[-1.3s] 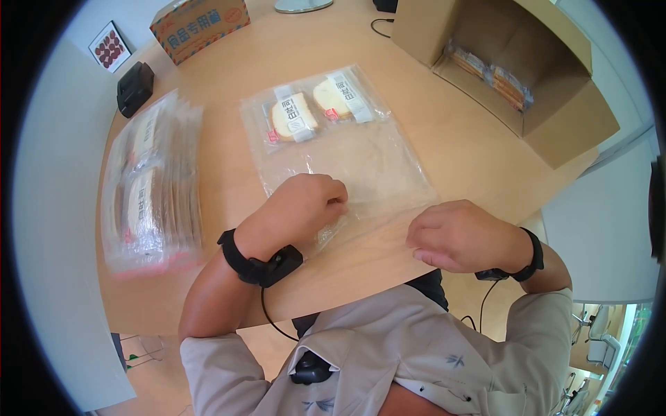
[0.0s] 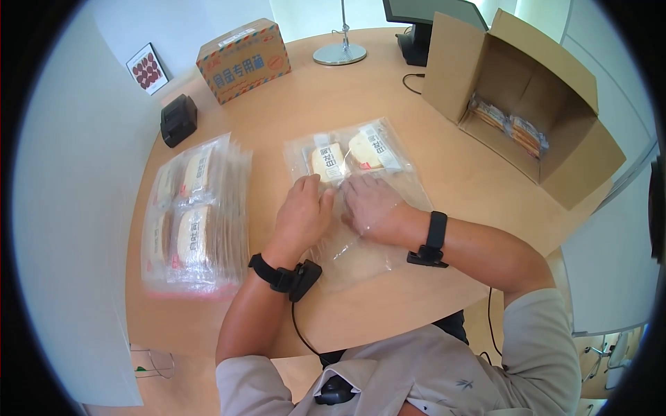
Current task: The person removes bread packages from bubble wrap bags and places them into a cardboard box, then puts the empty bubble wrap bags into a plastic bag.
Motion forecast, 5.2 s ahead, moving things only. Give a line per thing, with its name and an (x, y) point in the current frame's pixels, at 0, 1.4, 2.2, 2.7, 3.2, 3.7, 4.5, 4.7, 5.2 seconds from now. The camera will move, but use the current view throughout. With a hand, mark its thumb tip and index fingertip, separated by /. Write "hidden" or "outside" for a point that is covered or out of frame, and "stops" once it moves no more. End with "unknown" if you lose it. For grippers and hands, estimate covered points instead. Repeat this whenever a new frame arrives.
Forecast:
wrapped bread slice: (328, 162) (462, 257) (514, 89) (492, 104) stops
clear plastic bag: (357, 203) (370, 206) (372, 200) (373, 197) (377, 197) (370, 204) (367, 206) (361, 199) (346, 196)
left hand: (329, 191)/(318, 179) (329, 206)/(327, 192) (332, 211)/(329, 194) (332, 212)/(330, 194) (380, 257)/(380, 224) (368, 252)/(365, 243) (374, 223)/(370, 224) (374, 221)/(370, 220) (359, 215)/(352, 208)
right hand: (348, 212)/(350, 192) (475, 279)/(470, 249) (523, 99)/(523, 97) (483, 118)/(487, 112) (468, 256)/(461, 242) (447, 273)/(443, 263) (420, 277)/(410, 259) (395, 233)/(382, 215) (368, 181)/(373, 168)

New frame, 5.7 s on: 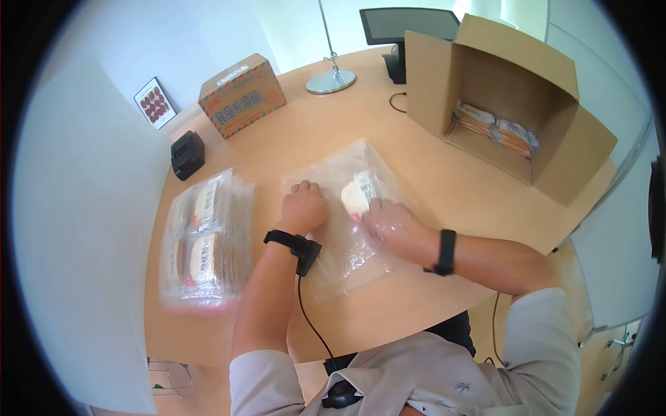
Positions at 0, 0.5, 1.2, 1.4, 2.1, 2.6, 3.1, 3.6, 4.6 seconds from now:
wrapped bread slice: (361, 194) (497, 155) (478, 106) (478, 112) (474, 112) (474, 112) (474, 112) (472, 114) (465, 115)
clear plastic bag: (349, 218) (362, 217) (361, 210) (361, 210) (361, 210) (361, 210) (361, 210) (357, 212) (352, 220)
left hand: (315, 201)/(313, 191) (320, 209)/(320, 191) (330, 255)/(332, 247) (328, 256)/(330, 248) (323, 257)/(325, 251) (326, 255)/(327, 250) (321, 255)/(323, 250) (317, 253)/(318, 246) (299, 248)/(296, 242)
right hand: (368, 225)/(372, 222) (533, 156)/(525, 159) (493, 110)/(489, 114) (495, 117)/(500, 120) (488, 122)/(488, 116) (492, 117)/(490, 110) (497, 125)/(491, 121) (496, 124)/(491, 116) (418, 217)/(421, 212)

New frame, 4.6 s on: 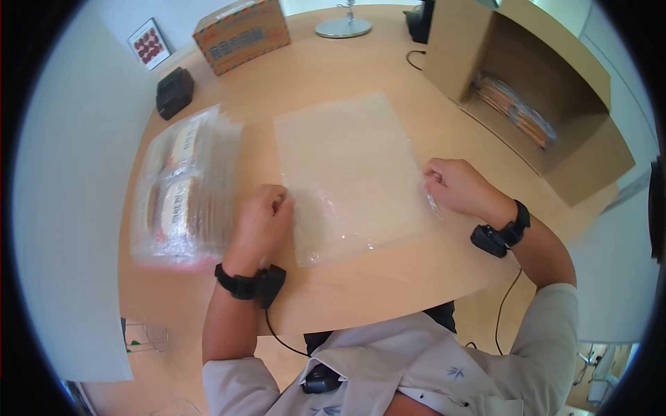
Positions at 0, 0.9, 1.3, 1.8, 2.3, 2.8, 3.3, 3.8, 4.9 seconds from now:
clear plastic bag: (352, 175) (342, 200) (342, 200) (342, 200) (342, 200) (342, 200) (342, 200) hidden hidden
clear plastic bag with pink strip: (172, 179) (172, 179) (172, 179) (182, 193) (177, 187) (172, 188) (223, 174) (316, 163) (330, 169)
wrapped bread slice: (149, 206) (149, 206) (149, 206) (149, 206) (148, 212) (141, 211) (175, 208) (279, 200) (307, 202)
wrapped bread slice: (178, 207) (178, 207) (178, 207) (178, 207) (181, 211) (177, 210) (250, 211) (358, 195) (380, 192)
wrapped bread slice: (158, 156) (158, 156) (158, 156) (158, 156) (157, 159) (153, 153) (194, 124) (269, 120) (274, 127)
wrapped bread slice: (185, 145) (185, 145) (185, 145) (185, 145) (184, 141) (179, 137) (235, 99) (326, 104) (333, 114)
left hand: (286, 201)/(283, 193) (153, 234)/(153, 228) (124, 244)/(130, 247) (127, 250)/(129, 258) (113, 237)/(119, 243) (109, 229)/(118, 232) (122, 247)/(133, 248) (210, 238)/(221, 241) (237, 192)/(236, 182)
right hand: (428, 184)/(431, 179) (420, 181)/(419, 164) (240, 123)/(253, 122) (208, 107)/(215, 112) (203, 89)/(207, 94) (197, 106)/(195, 112) (266, 54)/(263, 61) (353, 64)/(355, 71) (381, 124)/(385, 109)

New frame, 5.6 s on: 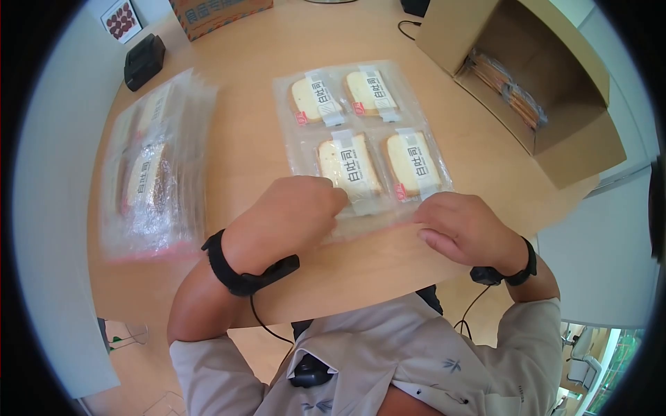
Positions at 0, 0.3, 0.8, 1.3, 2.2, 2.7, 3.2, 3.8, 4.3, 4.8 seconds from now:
clear plastic bag with pink strip: (359, 140) (358, 140) (359, 140) (364, 145) (390, 116) (395, 139) (397, 133) (399, 133) (377, 142) (374, 145)
wrapped bread slice: (349, 166) (349, 166) (349, 170) (402, 264) (397, 175) (545, 96) (532, 97) stops
left hand: (327, 221)/(328, 209) (326, 218)/(323, 209) (331, 205)/(325, 202) (355, 198)/(350, 185) (378, 191)/(378, 167) (359, 177)/(366, 174) (350, 170)/(356, 169) (350, 177)/(354, 173) (352, 211)/(360, 184) (357, 185)/(353, 184)
right hand: (425, 235)/(419, 220) (392, 234)/(391, 221) (378, 227)/(377, 218) (448, 280)/(447, 279) (412, 205)/(392, 180) (540, 98)/(537, 95) (532, 97)/(527, 98) (531, 104)/(531, 99) (490, 196)/(489, 184) (417, 237)/(411, 220)

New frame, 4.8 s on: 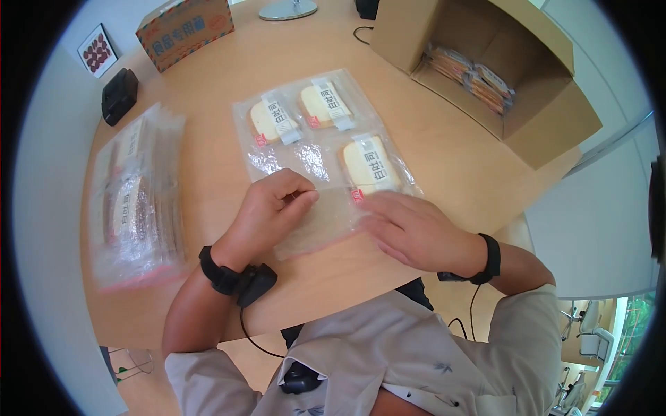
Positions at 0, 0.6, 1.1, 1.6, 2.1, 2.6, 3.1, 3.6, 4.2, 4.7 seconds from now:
clear plastic bag with pink strip: (323, 156) (318, 154) (345, 125) (345, 125) (356, 128) (360, 128) (361, 129) (360, 131) (335, 138) (323, 156)
wrapped bread slice: (370, 166) (395, 214) (357, 175) (447, 72) (497, 82) (500, 79) (500, 80) stops
left hand: (312, 196)/(308, 195) (312, 200)/(311, 188) (312, 203)/(323, 189) (320, 198)/(327, 184) (311, 192)/(319, 188) (313, 192)/(320, 187) (311, 191)/(318, 190) (312, 192)/(318, 190) (316, 206)/(318, 178) (306, 212)/(303, 195)
right hand: (377, 237)/(366, 221) (432, 203)/(431, 192) (403, 142)/(379, 136) (460, 89)/(449, 95) (499, 84)/(494, 85) (471, 80)/(473, 76) (480, 84)/(479, 72) (478, 87)/(479, 71) (464, 118)/(460, 98) (393, 241)/(385, 232)

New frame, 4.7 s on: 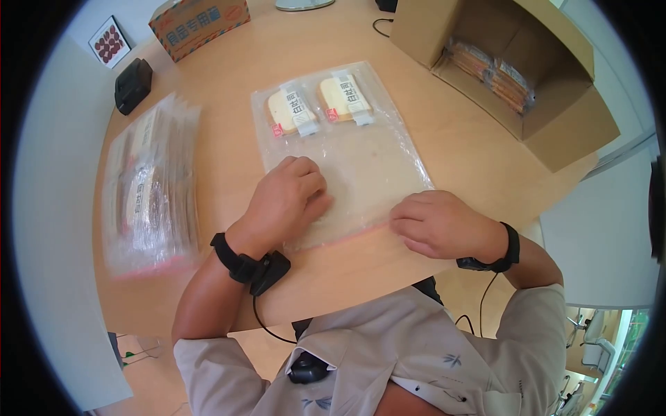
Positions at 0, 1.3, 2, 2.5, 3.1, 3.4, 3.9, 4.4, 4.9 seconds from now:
clear plastic bag with pink strip: (341, 151) (302, 150) (308, 130) (328, 142) (355, 148) (362, 145) (363, 145) (364, 139) (370, 130)
wrapped bread slice: (291, 110) (291, 110) (285, 111) (343, 175) (447, 195) (431, 211) (480, 166) (511, 77) (486, 44)
left hand: (322, 206)/(319, 189) (318, 176)/(316, 171) (314, 166)/(311, 142) (300, 164)/(289, 141) (305, 173)/(301, 152) (308, 177)/(302, 153) (304, 179)/(301, 153) (305, 179)/(301, 154) (303, 174)/(304, 149)
right hand: (408, 239)/(401, 229) (320, 161)/(307, 131) (309, 153)/(307, 141) (393, 203)/(385, 195) (491, 168)/(485, 149) (461, 198)/(468, 159) (510, 154)/(508, 130) (539, 83)/(542, 75) (511, 44)/(512, 37)

